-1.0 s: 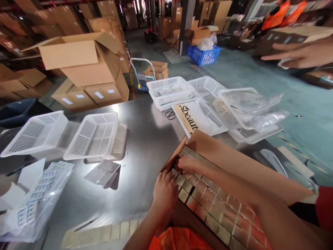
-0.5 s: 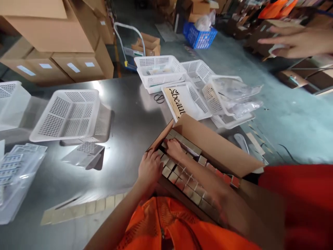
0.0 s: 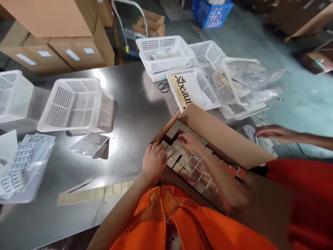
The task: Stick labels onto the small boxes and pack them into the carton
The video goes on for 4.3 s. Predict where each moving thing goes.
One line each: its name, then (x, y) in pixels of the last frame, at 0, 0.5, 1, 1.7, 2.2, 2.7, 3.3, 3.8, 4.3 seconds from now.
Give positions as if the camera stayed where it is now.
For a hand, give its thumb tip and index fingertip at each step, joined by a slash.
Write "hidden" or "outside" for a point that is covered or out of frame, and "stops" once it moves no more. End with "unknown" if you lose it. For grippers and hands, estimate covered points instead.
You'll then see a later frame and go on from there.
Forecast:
small gold box: hidden (179, 137) (179, 139) (175, 139) (184, 142) (186, 141) (194, 142) stops
right hand: (177, 140)/(177, 136) (178, 139)/(179, 135) (179, 140)/(178, 134) (173, 142)/(174, 138) (188, 150)/(184, 142) (185, 144)/(187, 139) (190, 144)/(193, 140) (190, 147)/(192, 142) (195, 149)/(192, 141)

